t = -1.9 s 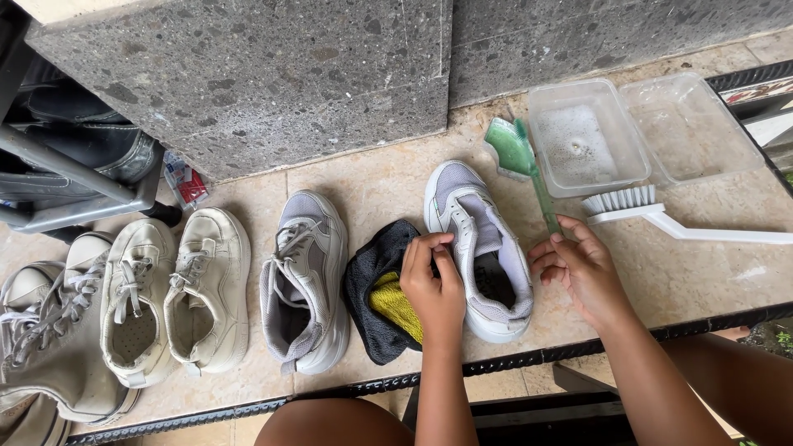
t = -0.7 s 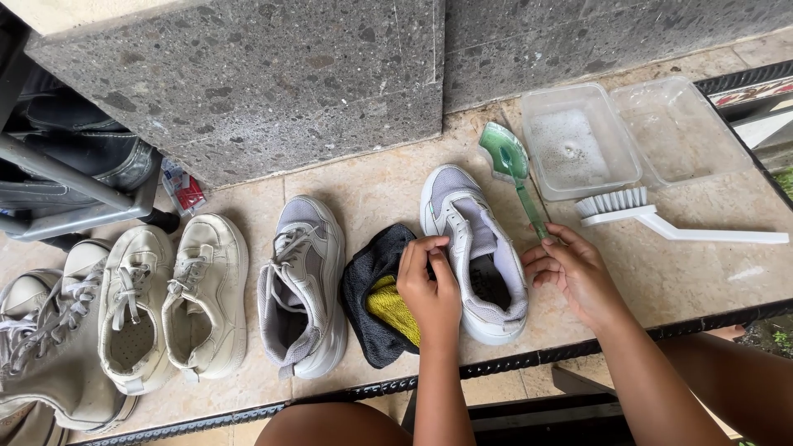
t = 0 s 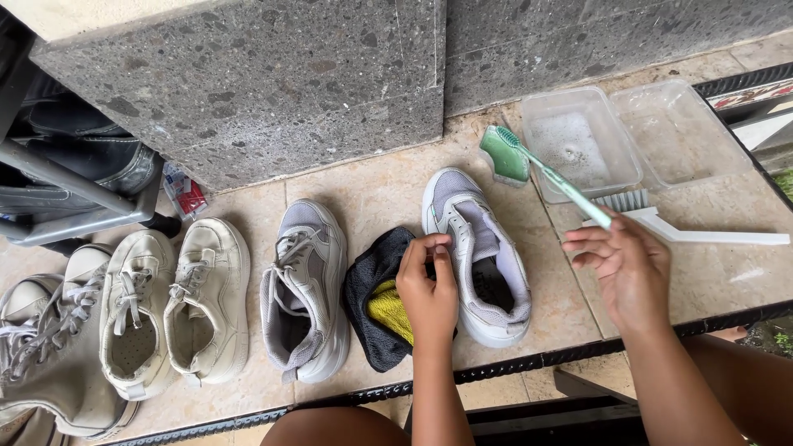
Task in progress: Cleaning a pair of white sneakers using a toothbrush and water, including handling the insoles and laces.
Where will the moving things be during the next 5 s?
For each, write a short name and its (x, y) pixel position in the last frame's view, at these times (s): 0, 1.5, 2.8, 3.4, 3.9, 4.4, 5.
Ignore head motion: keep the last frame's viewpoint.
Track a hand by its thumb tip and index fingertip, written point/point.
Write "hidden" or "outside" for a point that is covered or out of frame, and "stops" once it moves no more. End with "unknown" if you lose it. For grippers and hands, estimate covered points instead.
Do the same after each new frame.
green toothbrush: (564, 187) (753, 227) outside (707, 260) (717, 276) (708, 277) (708, 278)
white and lavender unlaced sneaker: (480, 256) (492, 261) (572, 333) (564, 339) (576, 347) stops
left hand: (437, 251)/(450, 242) (461, 298)/(498, 245) (587, 317)/(558, 324) (550, 338)/(514, 330) (567, 352)/(527, 339) stops
right hand: (613, 227)/(591, 211) (787, 252)/(777, 264) outside (784, 247)/(741, 251) outside/(766, 260) outside/(757, 260) (786, 248)/(750, 262)

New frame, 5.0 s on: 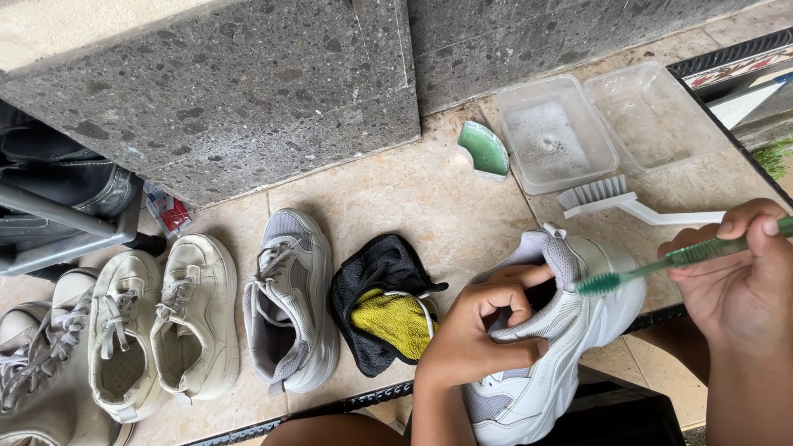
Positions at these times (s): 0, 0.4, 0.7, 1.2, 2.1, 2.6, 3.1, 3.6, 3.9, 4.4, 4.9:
green toothbrush: (688, 255) (684, 242) (688, 249) (685, 241) (669, 241) (664, 247) (671, 235) (673, 248) (671, 243) (682, 247) (678, 252)
white and lavender unlaced sneaker: (555, 334) (556, 336) (556, 337) (552, 335) (546, 333) (540, 335) (540, 337) (541, 338) (541, 341) (551, 350) (549, 350)
left hand: (544, 342)/(503, 330) (545, 344)/(504, 330) (545, 344)/(506, 331) (543, 342)/(503, 330) (534, 340)/(493, 328) (523, 343)/(478, 328) (524, 342)/(483, 328) (526, 345)/(481, 330) (527, 346)/(482, 333) (535, 365)/(491, 342) (534, 359)/(492, 339)
right hand: (762, 219)/(727, 236) (761, 215)/(727, 230) (759, 215)/(727, 232) (753, 215)/(725, 227) (736, 209)/(706, 223) (728, 208)/(704, 224) (743, 215)/(715, 223) (744, 211)/(713, 227) (742, 209)/(715, 226) (758, 212)/(725, 228) (760, 218)/(729, 235)

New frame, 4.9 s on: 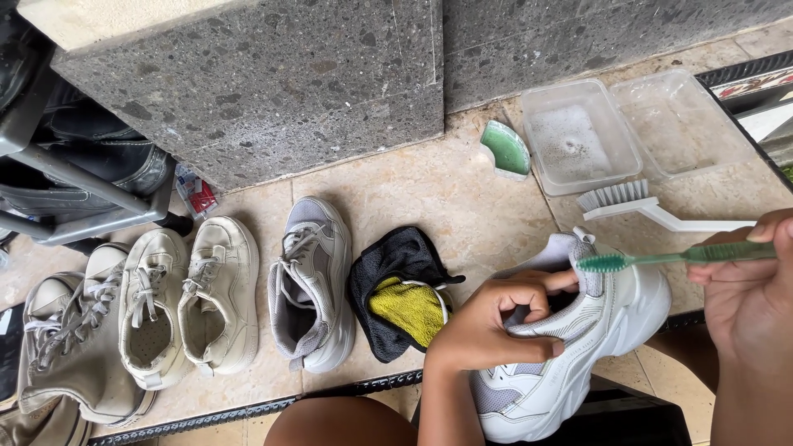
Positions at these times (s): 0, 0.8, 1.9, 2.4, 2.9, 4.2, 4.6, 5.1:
green toothbrush: (700, 254) (696, 249) (686, 244) (686, 259) (676, 237) (665, 252) (671, 253) (671, 242)
white and lavender unlaced sneaker: (572, 336) (571, 339) (559, 339) (551, 339) (554, 341) (545, 342) (547, 341) (552, 345)
left hand: (557, 345)/(517, 323) (557, 348)/(514, 325) (540, 351)/(498, 328) (533, 352)/(494, 329) (535, 352)/(495, 329) (531, 346)/(487, 324) (531, 345)/(490, 323) (534, 352)/(492, 331)
right hand: (785, 223)/(753, 239) (773, 221)/(748, 233) (746, 211)/(716, 228) (739, 222)/(715, 247) (739, 217)/(711, 224) (715, 218)/(700, 236) (718, 219)/(701, 238) (728, 211)/(707, 230)

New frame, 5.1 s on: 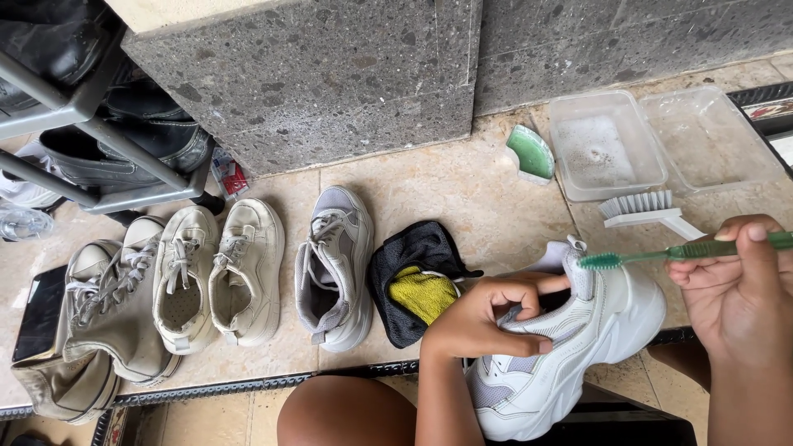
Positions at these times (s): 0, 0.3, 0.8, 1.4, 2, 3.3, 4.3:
green toothbrush: (691, 251) (692, 261) (692, 258) (684, 260) (686, 259) (694, 264) (709, 255)
white and lavender unlaced sneaker: (566, 338) (561, 333) (563, 334) (562, 332) (564, 332) (576, 357) (657, 346)
left hand: (548, 344)/(509, 322) (537, 337)/(498, 313) (540, 339)/(500, 315) (539, 336)/(497, 315) (540, 338)/(499, 316) (538, 341)/(504, 321) (550, 339)/(585, 306)
right hand: (751, 224)/(728, 242) (746, 228)/(725, 247) (750, 226)/(729, 244) (744, 232)/(723, 248) (738, 232)/(716, 250) (718, 240)/(710, 253) (729, 282)/(704, 290)

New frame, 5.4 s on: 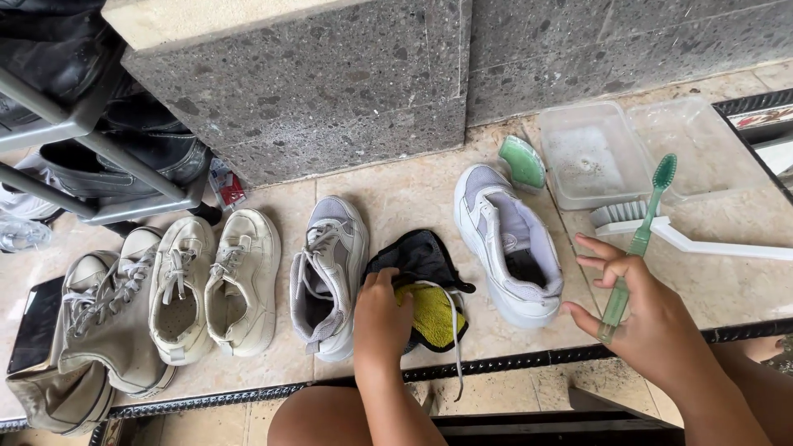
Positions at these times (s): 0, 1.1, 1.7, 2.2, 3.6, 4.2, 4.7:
green toothbrush: (637, 248) (624, 253) (604, 267) (609, 266) (636, 265) (626, 253) (605, 273)
dark grey and yellow cloth: (421, 290) (409, 272) (451, 281) (452, 283) (436, 266) (397, 242) (392, 256)
loose white shoelace: (456, 332) (464, 330) (476, 344) stops
left hand: (403, 297)/(395, 270) (388, 264)/(387, 259) (542, 314)/(547, 277) (543, 297)/(541, 279) (418, 255)/(405, 217) (422, 261)/(410, 237) (462, 268)/(457, 253)
right hand: (571, 314)/(606, 293) (563, 318)/(594, 297) (560, 324)/(593, 304) (563, 321)/(596, 306) (592, 298)/(622, 311) (583, 281)/(603, 290) (568, 287)/(577, 296)

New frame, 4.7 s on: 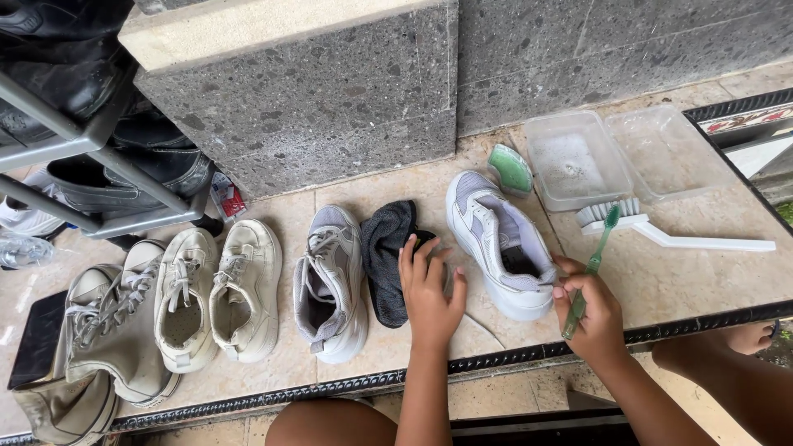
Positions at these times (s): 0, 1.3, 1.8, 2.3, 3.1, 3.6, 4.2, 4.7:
green toothbrush: (591, 269) (594, 267) (598, 271) (654, 218) (663, 224) (634, 234) (559, 241) (615, 219)
white and lavender unlaced sneaker: (502, 245) (498, 250) (498, 247) (498, 247) (490, 263) (488, 254) (491, 250) (491, 241)
left hand: (457, 269)/(452, 255) (449, 271)/(451, 260) (446, 277)/(448, 248) (451, 279)/(450, 259) (455, 283)/(473, 292) (490, 305)/(477, 307) (488, 313)/(476, 314) (515, 294)/(496, 248)
right hand: (557, 284)/(566, 293) (560, 285)/(565, 291) (569, 287)/(567, 294) (685, 224)/(652, 210) (689, 231)/(645, 230) (671, 258)/(635, 253) (591, 255)/(555, 257) (651, 225)/(613, 230)

